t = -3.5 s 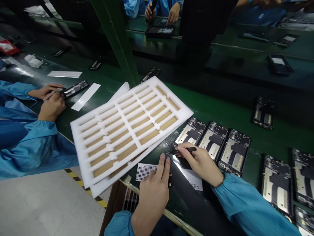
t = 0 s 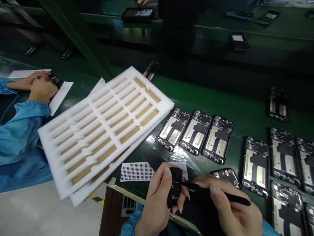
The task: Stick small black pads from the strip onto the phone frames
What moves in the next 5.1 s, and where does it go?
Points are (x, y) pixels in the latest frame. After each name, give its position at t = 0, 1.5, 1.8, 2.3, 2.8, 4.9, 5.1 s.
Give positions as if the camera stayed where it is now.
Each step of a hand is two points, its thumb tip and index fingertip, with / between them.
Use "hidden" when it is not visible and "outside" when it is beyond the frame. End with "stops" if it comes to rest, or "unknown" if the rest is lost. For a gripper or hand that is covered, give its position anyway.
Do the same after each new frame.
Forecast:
black tweezers: (213, 192) (207, 182) (204, 175) (263, 191) (252, 190) hidden hidden
small black plastic parts: (175, 187) hidden hidden (169, 190) (196, 214) hidden hidden
black and silver phone frame: (233, 193) (233, 193) (233, 193) (233, 193) (233, 193) hidden (304, 106)
black and silver phone frame: (279, 104) (279, 104) (279, 104) (279, 104) (279, 104) (279, 104) (270, 140)
left hand: (169, 168)/(182, 177) (162, 191)/(176, 170) (161, 191)/(177, 170) (178, 189)/(175, 171) (207, 215)/(204, 210) unknown
right hand: (212, 188)/(199, 187) (203, 180)/(194, 176) (199, 174)/(187, 169) (260, 185)/(241, 179) (248, 185)/(231, 178) unknown

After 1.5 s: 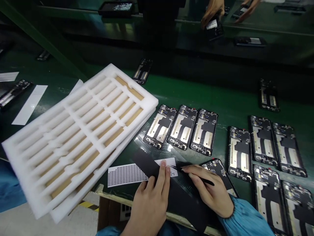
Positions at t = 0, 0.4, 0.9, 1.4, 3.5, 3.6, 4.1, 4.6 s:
black tweezers: (195, 176) (192, 169) (246, 176) (237, 177) hidden hidden hidden (236, 214)
small black plastic parts: hidden hidden (159, 189) (187, 209) hidden hidden hidden (161, 228)
black and silver phone frame: (223, 185) (223, 185) (223, 185) (223, 185) hidden (277, 94) stops
black and silver phone frame: (269, 95) (269, 95) (269, 95) (269, 95) (269, 95) (266, 107) (242, 188) (251, 235)
left hand: (154, 191)/(167, 167) (153, 191)/(167, 168) (168, 187)/(165, 169) (196, 209)/(195, 204) unknown
right hand: (192, 174)/(183, 172) (187, 169)/(175, 165) (244, 171)/(227, 168) (233, 173)/(218, 169) unknown

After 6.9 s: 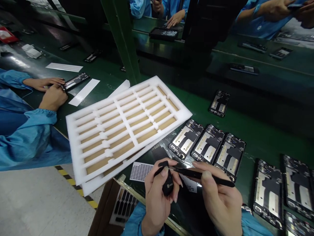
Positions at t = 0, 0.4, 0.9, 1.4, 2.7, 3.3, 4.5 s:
black tweezers: (201, 176) (204, 167) (202, 167) (214, 188) (244, 181) (156, 163) (159, 177)
small black plastic parts: (166, 179) (170, 183) (174, 188) (178, 193) (158, 195) hidden hidden
left hand: (162, 165)/(172, 163) (166, 185)/(176, 168) (166, 188)/(179, 169) (175, 173)/(189, 182) (164, 187)/(163, 174) (134, 190)/(140, 169) (134, 187)/(141, 168)
right hand: (205, 170)/(193, 165) (204, 160)/(197, 166) (201, 161)/(194, 165) (211, 182)/(202, 190) (233, 175)/(218, 176) (155, 160)/(152, 164) (153, 174)/(145, 177)

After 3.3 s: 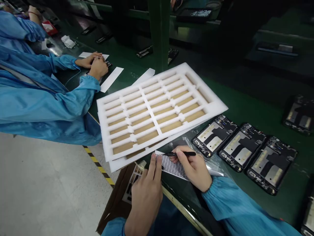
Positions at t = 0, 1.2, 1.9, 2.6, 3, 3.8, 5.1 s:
black tweezers: (179, 154) (182, 169) (181, 169) (277, 223) outside outside outside
left hand: (152, 176)/(160, 157) (152, 173)/(160, 157) (153, 173)/(160, 157) (145, 169)/(148, 155) unknown
right hand: (178, 151)/(173, 155) (174, 165)/(168, 166) (174, 165)/(165, 165) (233, 186)/(214, 173) outside outside/(292, 235) outside

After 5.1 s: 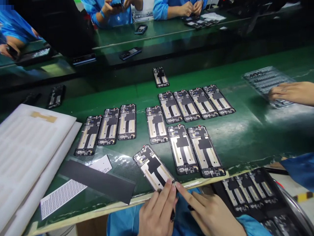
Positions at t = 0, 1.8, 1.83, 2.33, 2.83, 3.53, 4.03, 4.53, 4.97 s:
black tweezers: (189, 206) hidden hidden hidden hidden (52, 170) (71, 151) (52, 174) (61, 181)
small black plastic parts: (173, 214) hidden hidden hidden (82, 221) (76, 206) (61, 205) (41, 205) (26, 218)
black and silver phone frame: (156, 172) (125, 80) (126, 78) (121, 85) stops
black and silver phone frame: (160, 76) (160, 76) (160, 76) (161, 95) (163, 130) (123, 172) stops
right hand: (195, 205)/(176, 182) (138, 89)/(143, 89) (141, 86)/(145, 86) unknown

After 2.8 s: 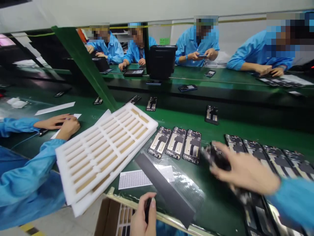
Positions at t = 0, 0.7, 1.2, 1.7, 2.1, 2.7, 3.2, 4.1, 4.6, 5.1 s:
black tweezers: hidden (167, 159) (151, 146) (161, 161) (165, 170) (157, 163) (139, 169) (135, 175) (132, 176) (163, 181)
small black plastic parts: (148, 208) (141, 191) (139, 184) (137, 177) (139, 182) (99, 201) hidden hidden hidden (126, 211)
black and silver phone frame: (223, 167) (195, 189) stops
left hand: (153, 201)/(155, 198) (136, 195)/(143, 177) (137, 176)/(144, 159) (127, 165)/(146, 164) (130, 168)/(148, 170) (105, 193)/(105, 185) (120, 205)/(128, 182) (124, 202)/(127, 185) (125, 202)/(127, 184) (129, 203)/(129, 188)
right hand: (212, 159)/(214, 140) (169, 144)/(163, 156) (144, 144)/(147, 149) (160, 158)/(153, 162) (162, 166)/(157, 169) (152, 161)/(148, 166) (136, 166)/(135, 171) (134, 176)/(127, 176) (132, 177)/(123, 175) unknown

